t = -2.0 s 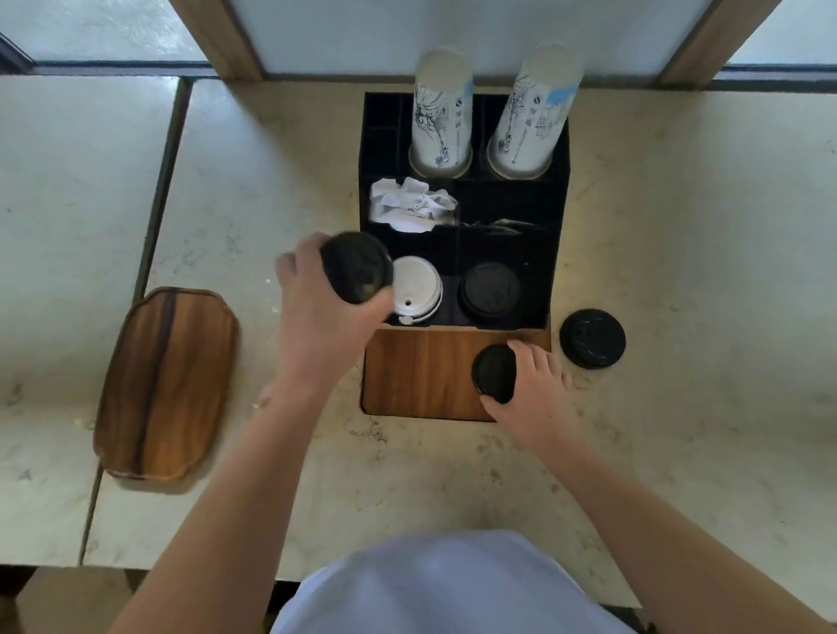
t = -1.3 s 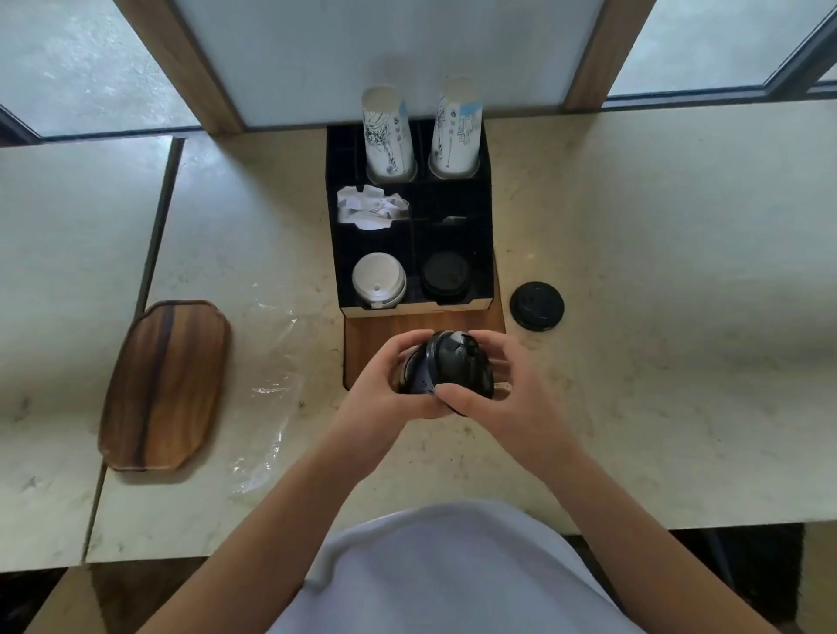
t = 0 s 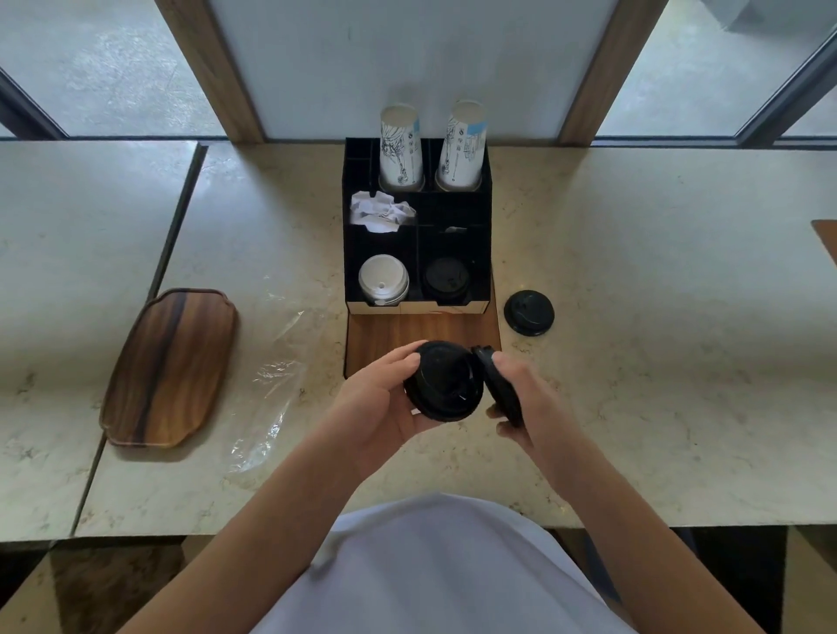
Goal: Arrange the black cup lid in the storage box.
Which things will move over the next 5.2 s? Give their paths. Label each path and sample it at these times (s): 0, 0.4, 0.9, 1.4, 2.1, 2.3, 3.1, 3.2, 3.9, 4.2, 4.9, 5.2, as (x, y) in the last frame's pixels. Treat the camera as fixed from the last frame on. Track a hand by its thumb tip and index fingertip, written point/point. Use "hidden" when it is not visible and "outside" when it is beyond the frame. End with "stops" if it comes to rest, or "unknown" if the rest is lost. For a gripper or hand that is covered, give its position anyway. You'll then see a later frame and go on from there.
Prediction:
black cup lids: (443, 380) (439, 353) (437, 369) (436, 369) (443, 378) (445, 366) (456, 347) (449, 348) (423, 352) (434, 341) (419, 327) (423, 351)
black cup lids: (500, 386) (458, 357) (452, 368) (439, 358) (451, 375) (458, 362) (470, 347) (461, 349) (424, 343) (437, 334) (433, 322) (435, 345)
black cup lids: (528, 312) (528, 312) (528, 312) (528, 312) (528, 312) (528, 312) (528, 312) (528, 312) (529, 309) (523, 309) (465, 307) (456, 339)
left hand: (418, 362)/(442, 350) (436, 351)/(445, 316) (412, 347)/(442, 334) (412, 344)/(441, 335) (426, 344)/(451, 338) (428, 332)/(457, 337) (439, 347)/(457, 331) (445, 344)/(459, 334) (411, 311)/(443, 315) (421, 303)/(456, 309) (419, 274)/(465, 300) (419, 291)/(474, 323)
right hand: (494, 357)/(472, 373) (465, 321)/(452, 353) (466, 343)/(466, 384) (465, 357)/(468, 389) (439, 420)/(455, 318) (436, 403)/(448, 319) (437, 379)/(463, 315) (427, 376)/(460, 317) (523, 328)/(549, 309) (511, 325)/(541, 290) (458, 347)/(462, 274) (454, 385)/(450, 294)

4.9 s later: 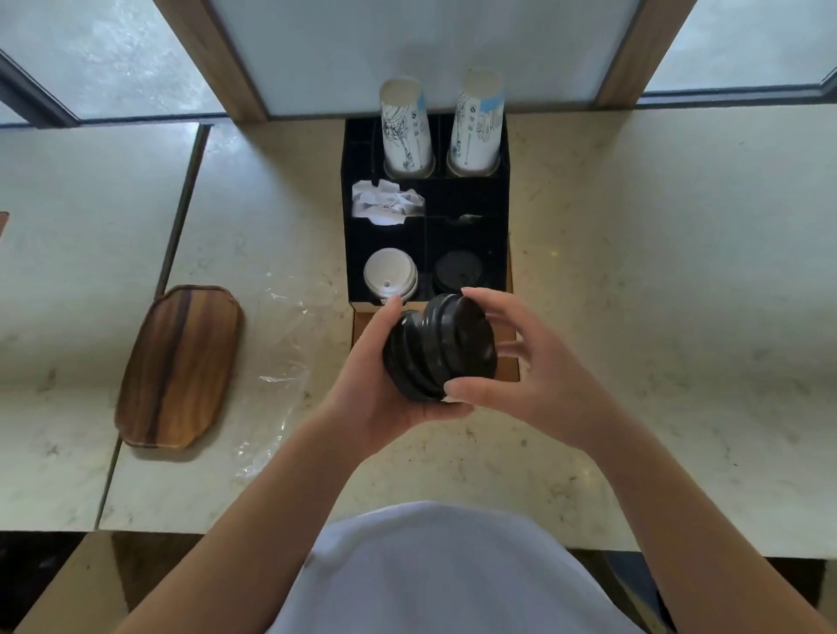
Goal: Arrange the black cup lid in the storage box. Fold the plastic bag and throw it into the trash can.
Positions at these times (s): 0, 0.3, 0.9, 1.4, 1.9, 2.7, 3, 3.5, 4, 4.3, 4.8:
black cup lids: (411, 357) (410, 392) (411, 422) hidden hidden hidden hidden hidden hidden hidden hidden
black cup lids: (426, 350) (424, 386) (423, 417) hidden hidden hidden hidden hidden hidden hidden hidden
black cup lids: (460, 340) (447, 384) (434, 418) (449, 381) (460, 321) (455, 269) stops
left hand: (410, 298)/(465, 322) (406, 324)/(472, 354) (400, 339)/(488, 394) (459, 345)/(478, 348) (458, 307)/(469, 291) (430, 346)/(416, 294) (428, 350)/(416, 290) (427, 351)/(417, 291) (394, 317)/(392, 288) (250, 395)/(230, 386) (248, 452)/(242, 468)
right hand: (449, 390)/(460, 297) (441, 439)/(442, 327) (423, 477)/(426, 348) (433, 431)/(440, 326) (449, 357)/(440, 291) (466, 295)/(450, 241) (464, 299)/(446, 245) (466, 301)/(445, 248) (463, 298)/(446, 233) (370, 316)/(368, 300) (277, 412)/(298, 418)

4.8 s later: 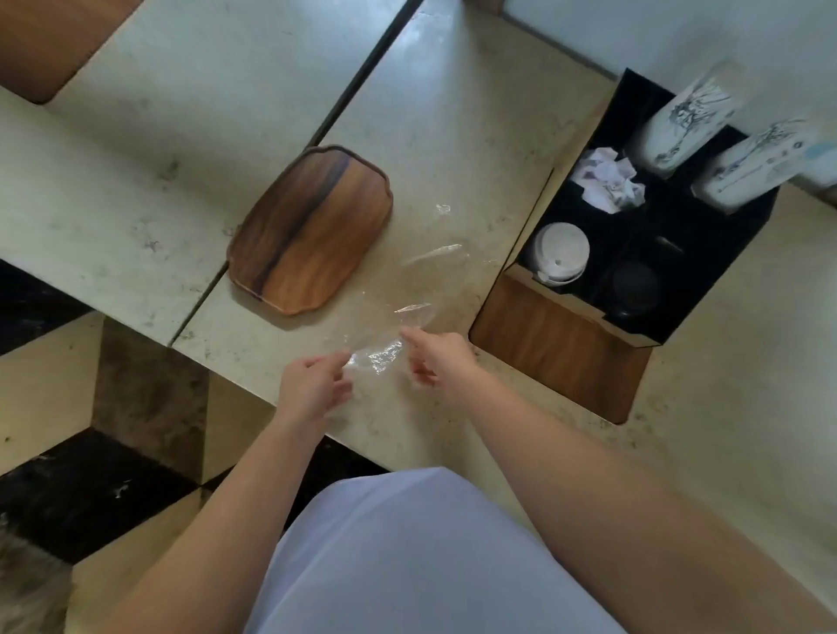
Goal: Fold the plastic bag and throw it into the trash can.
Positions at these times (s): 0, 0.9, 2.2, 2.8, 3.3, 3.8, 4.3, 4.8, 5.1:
clear plastic bag: (405, 301) (470, 331) (589, 391) (568, 388) (535, 382) (532, 414) (526, 425) (520, 420) (516, 400)
left hand: (349, 354)/(338, 366) (433, 357)/(445, 355) (555, 317)/(558, 324) (526, 296)/(528, 301) (530, 398)/(517, 392) (508, 401)/(506, 407) (528, 402)/(527, 411) (527, 367)/(516, 372) (545, 378)/(555, 364)
right hand: (399, 333)/(411, 348) (493, 412)/(554, 310) (663, 495)/(645, 471) (611, 514)/(626, 502) (532, 475)/(538, 471) (582, 441)/(603, 443) (583, 410)/(596, 411) (577, 414)/(578, 422) (568, 414)/(566, 409)

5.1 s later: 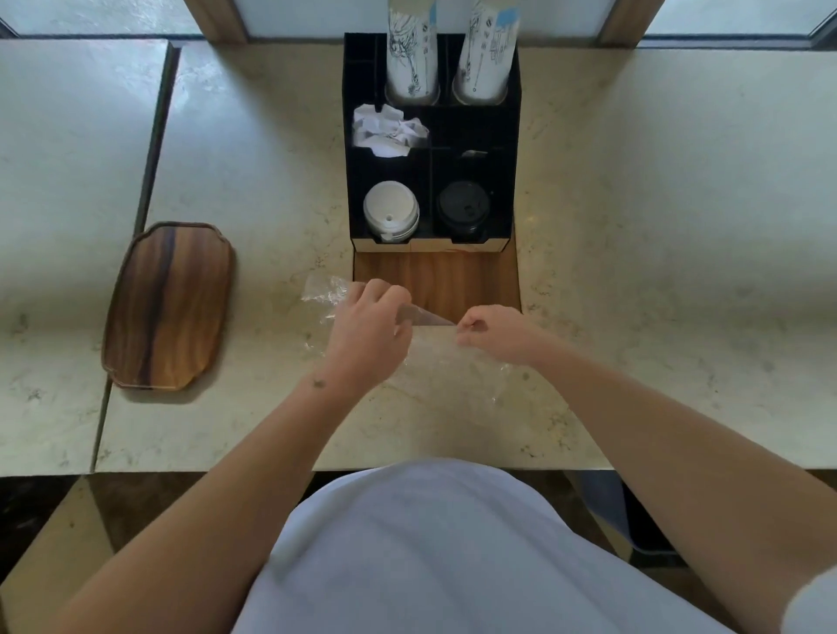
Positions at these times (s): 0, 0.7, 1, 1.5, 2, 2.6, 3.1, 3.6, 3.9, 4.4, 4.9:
clear plastic bag: (416, 350) (413, 366) (408, 384) (406, 383) (408, 369) (396, 373) (399, 373) (420, 364) (437, 343) (420, 341) (419, 343)
left hand: (403, 319)/(407, 303) (417, 380)/(417, 353) (459, 349)/(494, 309) (455, 315)/(450, 317) (457, 288)/(457, 289) (466, 308)/(444, 297) (443, 303)/(456, 289) (443, 291)/(441, 297) (425, 274)/(426, 279) (396, 283)/(395, 285) (409, 283)/(404, 276)
right hand: (456, 337)/(458, 334) (480, 387)/(489, 395) (467, 385)/(470, 385) (490, 359)/(491, 367) (499, 346)/(493, 337) (476, 344)/(478, 342) (479, 338)/(484, 332) (503, 319)/(498, 319) (494, 281)/(491, 284) (471, 294)/(465, 290) (458, 287)/(463, 278)

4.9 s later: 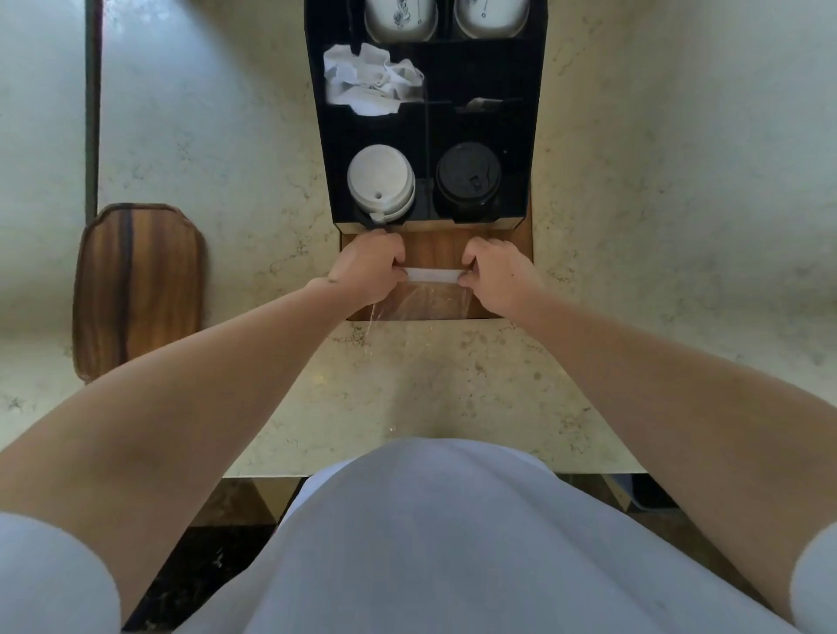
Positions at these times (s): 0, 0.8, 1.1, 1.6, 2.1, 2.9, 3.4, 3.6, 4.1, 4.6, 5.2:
clear plastic bag: (418, 340) (422, 350) (417, 352) (415, 350) (424, 373) (416, 370) (428, 374) (428, 378) (430, 376) (437, 380) (437, 384)
left hand: (405, 271)/(399, 261) (383, 285)/(392, 286) (389, 293)/(385, 296) (386, 288)/(396, 283) (386, 318)/(385, 327) (391, 308)/(390, 305) (388, 311)/(386, 325) (395, 320)/(387, 331) (394, 317)/(395, 311) (384, 331)/(392, 335) (396, 339)/(394, 323)
right hand: (462, 276)/(467, 264) (473, 279)/(465, 280) (467, 302)/(463, 283) (456, 289)/(454, 285) (460, 321)/(458, 316) (450, 311)/(453, 309) (466, 311)/(462, 316) (460, 327)/(461, 325) (457, 326)/(454, 320) (479, 327)/(467, 325) (465, 330)/(463, 326)

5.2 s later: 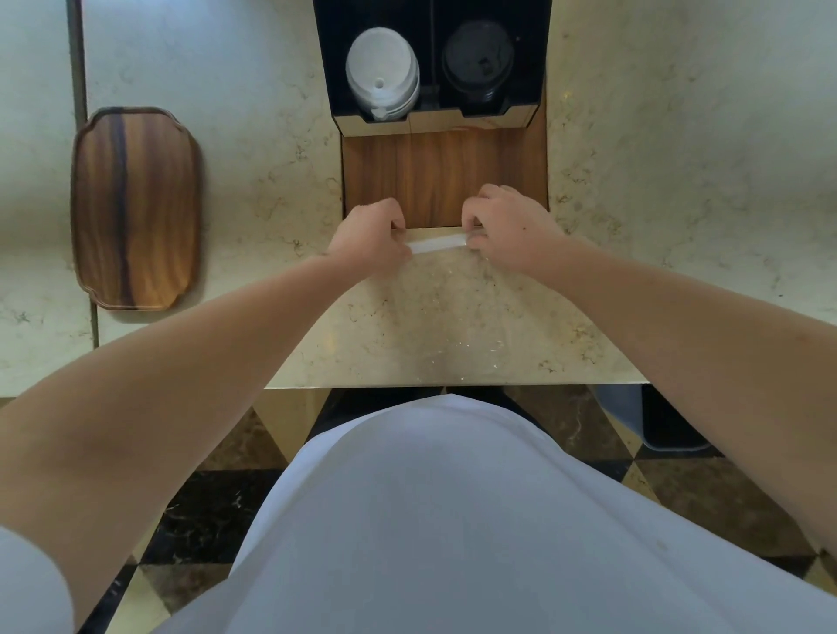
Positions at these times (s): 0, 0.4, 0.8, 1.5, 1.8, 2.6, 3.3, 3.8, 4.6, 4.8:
clear plastic bag: (445, 295) (451, 300) (449, 303) (447, 312) (451, 314) (446, 326) (448, 328) (449, 334) (444, 339) (443, 338)
left hand: (401, 249)/(399, 233) (395, 260)/(415, 254) (407, 257)/(402, 254) (401, 282)/(404, 286) (402, 274)/(399, 276) (404, 297)/(397, 313) (400, 301)/(403, 302) (411, 309)/(407, 308) (397, 325)/(404, 323) (409, 319)/(407, 319)
right hand: (474, 236)/(472, 232) (483, 249)/(484, 252) (477, 247)/(475, 250) (493, 285)/(484, 270) (480, 266)/(480, 272) (481, 290)/(480, 287) (490, 293)/(487, 304) (477, 299)/(480, 306) (481, 327)/(487, 328) (476, 324)/(484, 331)

